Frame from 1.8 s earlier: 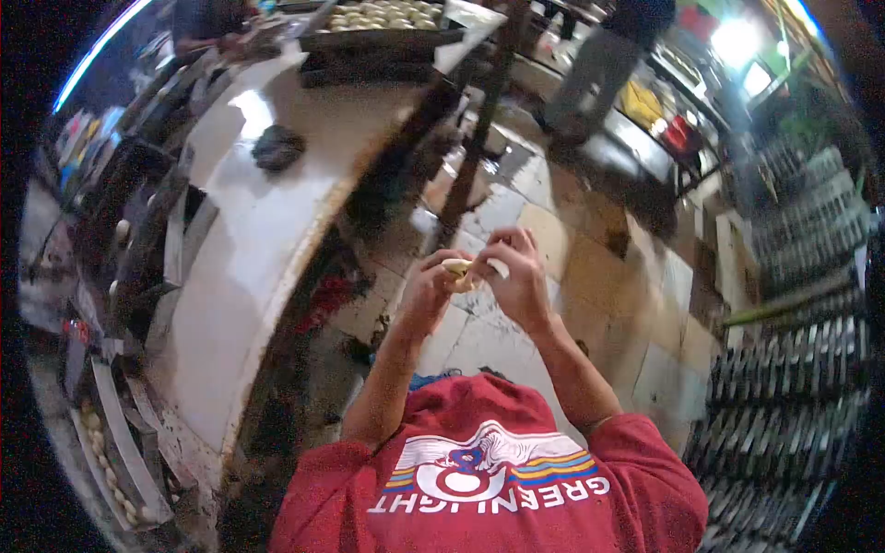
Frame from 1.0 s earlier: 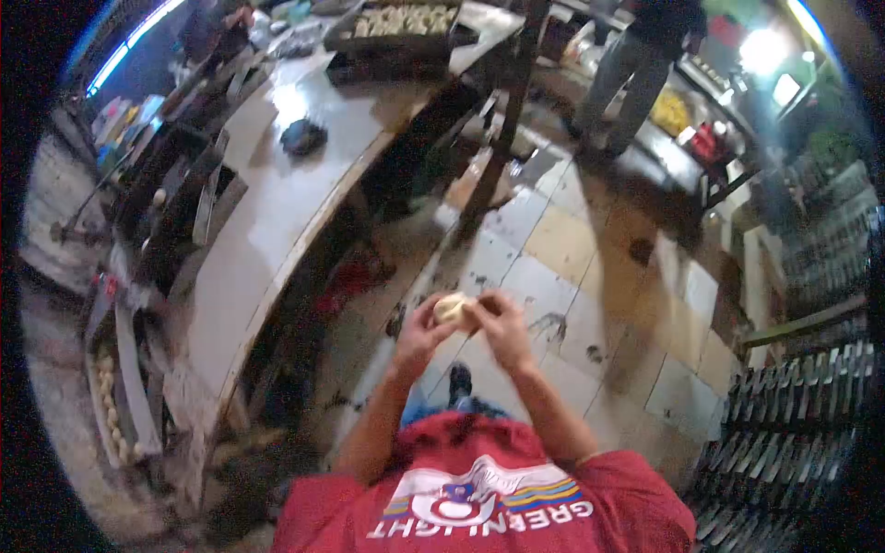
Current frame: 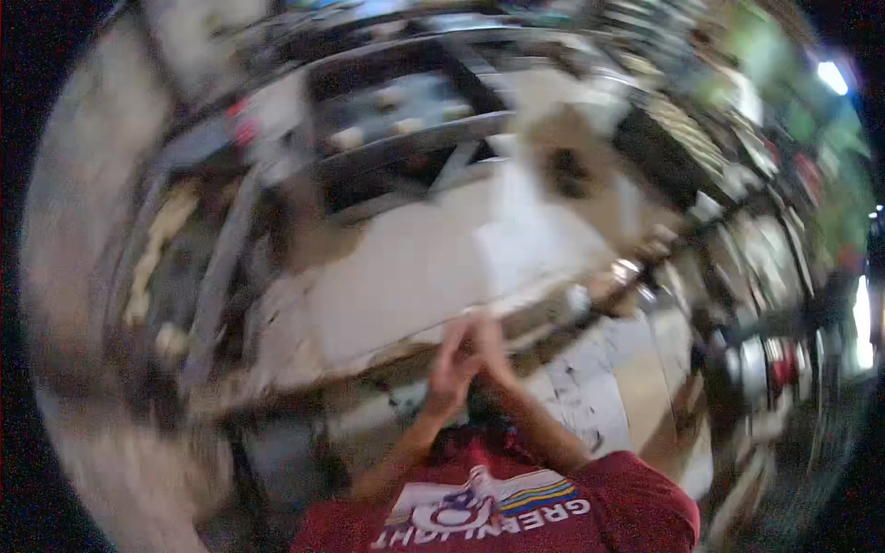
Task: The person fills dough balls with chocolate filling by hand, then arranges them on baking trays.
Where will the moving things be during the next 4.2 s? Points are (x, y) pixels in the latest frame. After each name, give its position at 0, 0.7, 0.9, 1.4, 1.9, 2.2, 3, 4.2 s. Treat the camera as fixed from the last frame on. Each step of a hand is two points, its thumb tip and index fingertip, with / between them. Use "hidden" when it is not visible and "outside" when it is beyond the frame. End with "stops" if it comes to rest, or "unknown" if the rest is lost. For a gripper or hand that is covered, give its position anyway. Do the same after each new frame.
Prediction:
pale dough ball: hidden hidden hidden (455, 223) (443, 125) (439, 87) stops
pale dough ball: hidden (161, 336) (144, 351) (102, 391) (242, 372) (473, 255) (547, 235) (574, 179)
left hand: (477, 354)/(465, 323) (156, 320)/(147, 316) (168, 327)/(159, 316) (103, 394)/(101, 384) (240, 389)/(220, 366) (467, 263)/(465, 244) (531, 232)/(532, 226) (574, 187)/(564, 184)
right hand: (477, 323)/(470, 318) (469, 252)/(472, 249) (478, 226)/(485, 221) (452, 235)/(442, 224) (429, 98)/(418, 85) (534, 143)/(523, 144) (575, 147)/(570, 141) (599, 200)/(593, 163)

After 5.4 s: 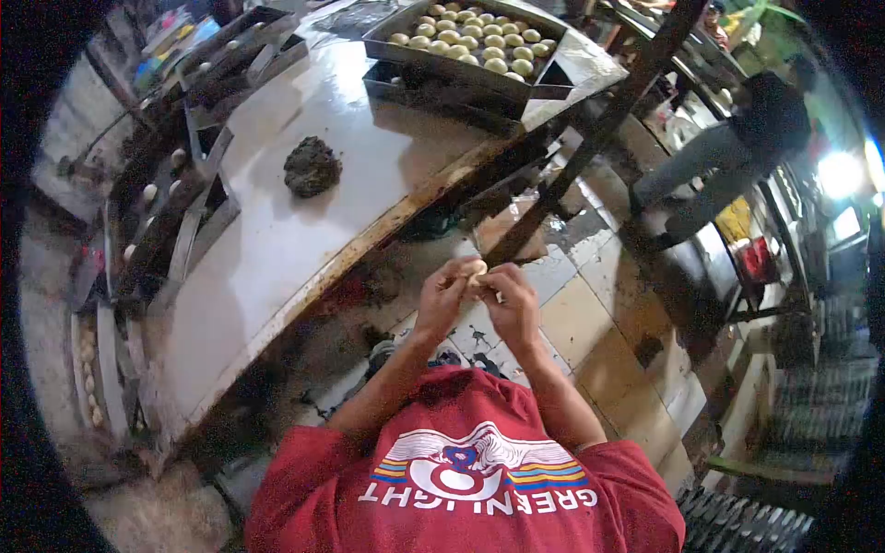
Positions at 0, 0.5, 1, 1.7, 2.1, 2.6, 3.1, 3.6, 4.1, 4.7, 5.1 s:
pale dough ball: (474, 272) (370, 300) hidden hidden (234, 311) (120, 222) (129, 224) stops
pale dough ball: (119, 434) (119, 434) (119, 434) (120, 434) (79, 433) (169, 390) (191, 360) (262, 286) (288, 246) (271, 199) (268, 191)
left hand: (468, 279)/(477, 262) (388, 324)/(352, 295) (144, 415)/(140, 404) (121, 437)/(117, 428) (77, 438)/(78, 437) (170, 403)/(168, 390) (194, 366)/(190, 347) (267, 291)/(270, 279) (264, 244)/(282, 239) (267, 214)/(269, 200) (264, 196)/(268, 187)
right hand: (481, 294)/(482, 279) (389, 283)/(384, 278) (244, 325)/(243, 302) (227, 279)/(229, 274) (230, 313)/(226, 299) (122, 228)/(118, 220) (141, 239)/(143, 238) (244, 242)/(248, 251) (309, 131)/(301, 129) (332, 142)/(328, 141) (296, 162)/(294, 157)

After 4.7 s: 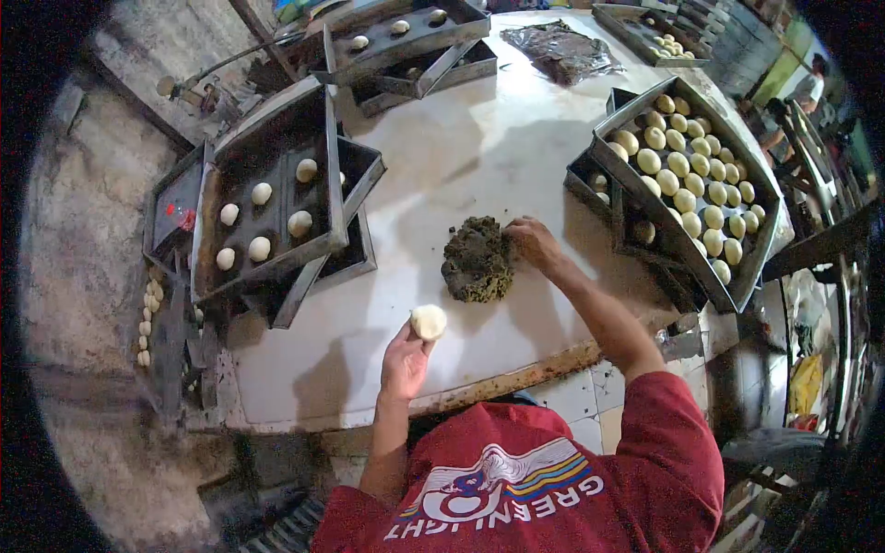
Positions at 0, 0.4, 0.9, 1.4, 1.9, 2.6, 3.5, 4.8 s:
pale dough ball: (429, 322) (422, 311) (377, 357) (525, 487) (558, 525) (395, 466) hidden (272, 364)
left hand: (421, 340)/(424, 312) (421, 314)/(427, 298) (384, 365)/(401, 341) (521, 481)/(542, 462) (559, 516)/(570, 508) (401, 464)/(402, 447) (310, 411)/(314, 382) (148, 401)/(144, 391)
right hand: (512, 242)/(506, 237) (473, 291)/(471, 279) (404, 388)/(399, 348) (541, 489)/(549, 487) (558, 532)/(568, 526) (407, 473)/(415, 467) (325, 374)/(343, 360) (277, 375)/(274, 346)

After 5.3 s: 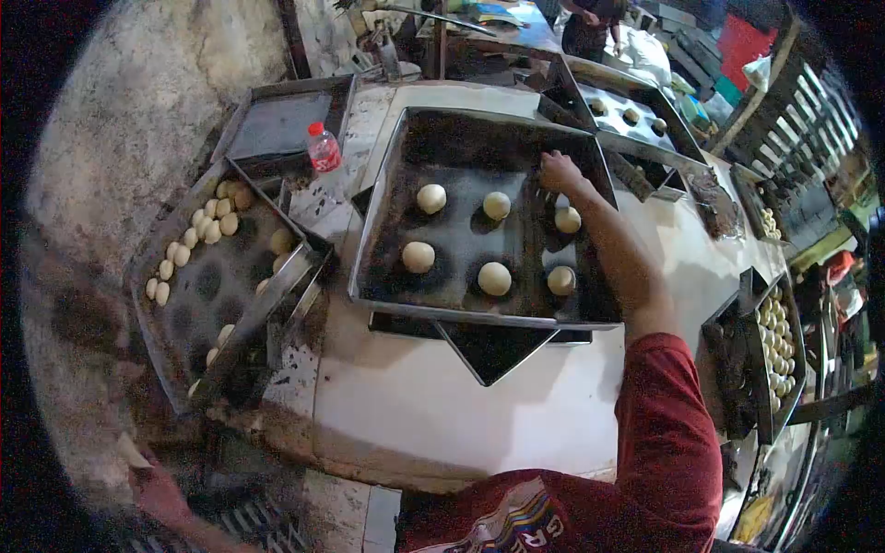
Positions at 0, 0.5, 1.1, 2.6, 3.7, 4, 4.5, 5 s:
pale dough ball: (548, 269) (554, 163) stops
pale dough ball: (133, 452) (405, 451) (592, 485) (632, 463) (652, 532) (614, 534) hidden hidden
left hand: (133, 472)/(127, 448) (394, 459)/(399, 437) (605, 483)/(607, 482) (638, 471)/(642, 455) (659, 538)/(660, 530) (614, 544)/(621, 542) (490, 527)/(497, 498) (273, 470)/(274, 466)
right hand: (540, 171)/(542, 159) (582, 401)/(564, 384) (620, 431)/(619, 421) (655, 461)/(660, 452) (655, 551)/(669, 543) (623, 551)/(631, 543) (503, 487)/(505, 468) (481, 404)/(484, 398)

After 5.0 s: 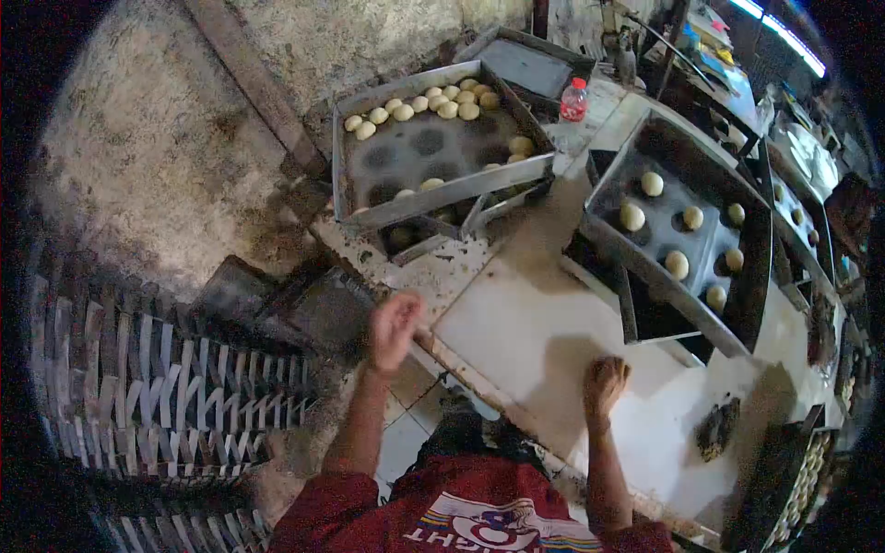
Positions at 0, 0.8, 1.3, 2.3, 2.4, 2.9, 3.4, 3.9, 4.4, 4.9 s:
pale dough ball: hidden (592, 409) (712, 173) (702, 189) stops
pale dough ball: (431, 185) (435, 176) (393, 292) (627, 496) (632, 502) (686, 473) (707, 461) (721, 461) (684, 510) outside
left hand: (419, 307)/(420, 305) (430, 180)/(439, 172) (393, 251)/(384, 242) (628, 502)/(635, 496) (640, 501)/(641, 500) (682, 472)/(683, 459) (704, 464)/(708, 451) (717, 460)/(724, 448) (681, 508)/(691, 499) outside
right hand: (599, 371)/(606, 367) (589, 407)/(603, 392) (713, 176)/(712, 167) (664, 474)/(660, 459) (657, 472)/(653, 461) (742, 429)/(739, 419) (739, 439)/(741, 430) (720, 483)/(743, 468) (670, 542)/(684, 530) outside

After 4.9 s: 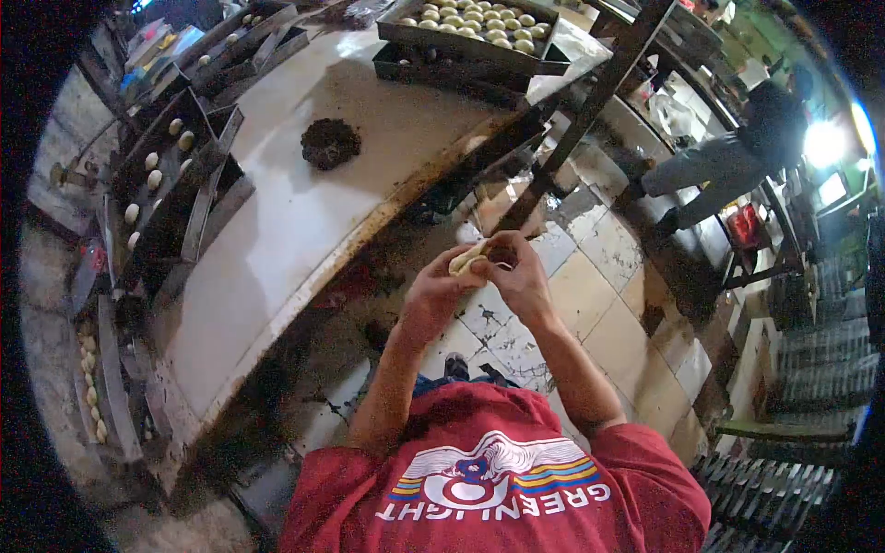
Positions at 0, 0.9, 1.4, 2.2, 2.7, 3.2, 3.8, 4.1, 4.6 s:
pale dough ball: (469, 261) (309, 338) (237, 342) hidden hidden (189, 317) (140, 219) (130, 189) (130, 189)
pale dough ball: (120, 411) (120, 411) (120, 411) (120, 411) (122, 408) (90, 402) (211, 382) (190, 328) (299, 242)
left hand: (467, 282)/(473, 248) (308, 348)/(306, 323) (243, 348)/(241, 335) (124, 427)/(123, 427) (122, 409)/(118, 399) (81, 408)/(87, 397) (214, 374)/(208, 371) (184, 326)/(188, 314) (289, 236)/(306, 236)
right hand: (476, 262)/(488, 249) (317, 331)/(324, 328) (241, 343)/(234, 332) (239, 262)/(231, 243) (266, 252)/(267, 243) (192, 323)/(189, 320) (129, 203)/(125, 193) (105, 158)/(106, 151) (275, 215)/(278, 218)

